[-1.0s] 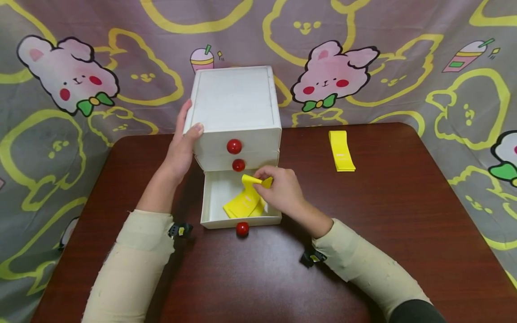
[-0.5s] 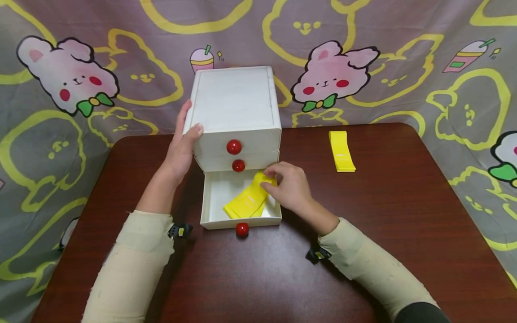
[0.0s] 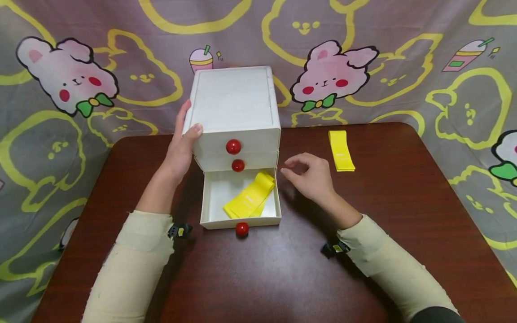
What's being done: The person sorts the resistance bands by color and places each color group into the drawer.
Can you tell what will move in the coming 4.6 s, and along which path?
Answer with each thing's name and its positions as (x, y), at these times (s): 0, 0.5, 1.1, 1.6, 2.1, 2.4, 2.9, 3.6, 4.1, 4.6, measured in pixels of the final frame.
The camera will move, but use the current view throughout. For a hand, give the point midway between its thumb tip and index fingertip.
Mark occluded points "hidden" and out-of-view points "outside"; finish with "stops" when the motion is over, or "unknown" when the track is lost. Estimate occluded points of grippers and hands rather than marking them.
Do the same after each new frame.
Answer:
yellow resistance band: (341, 151) (341, 151) (341, 151) (341, 151) (341, 151) (336, 148) (338, 149) (339, 151) (335, 151) (314, 150)
right hand: (284, 167) (312, 144) (330, 122) (340, 124) (341, 132) (341, 133) (342, 136) (349, 137) (349, 137) (338, 137)

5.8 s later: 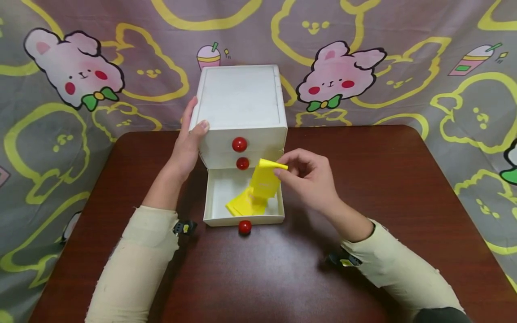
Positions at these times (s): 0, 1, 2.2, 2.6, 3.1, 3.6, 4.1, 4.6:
yellow resistance band: (267, 178) (246, 193) (257, 193) (257, 193) (257, 193) (257, 193) (257, 186) (257, 182)
white drawer with red knob: (244, 205) (244, 205) (244, 205) (244, 205) (244, 205) (244, 203) (245, 197) (245, 192)
right hand: (276, 168) (253, 181) (270, 217) (257, 226) (248, 230) (244, 228) (246, 219) (246, 211)

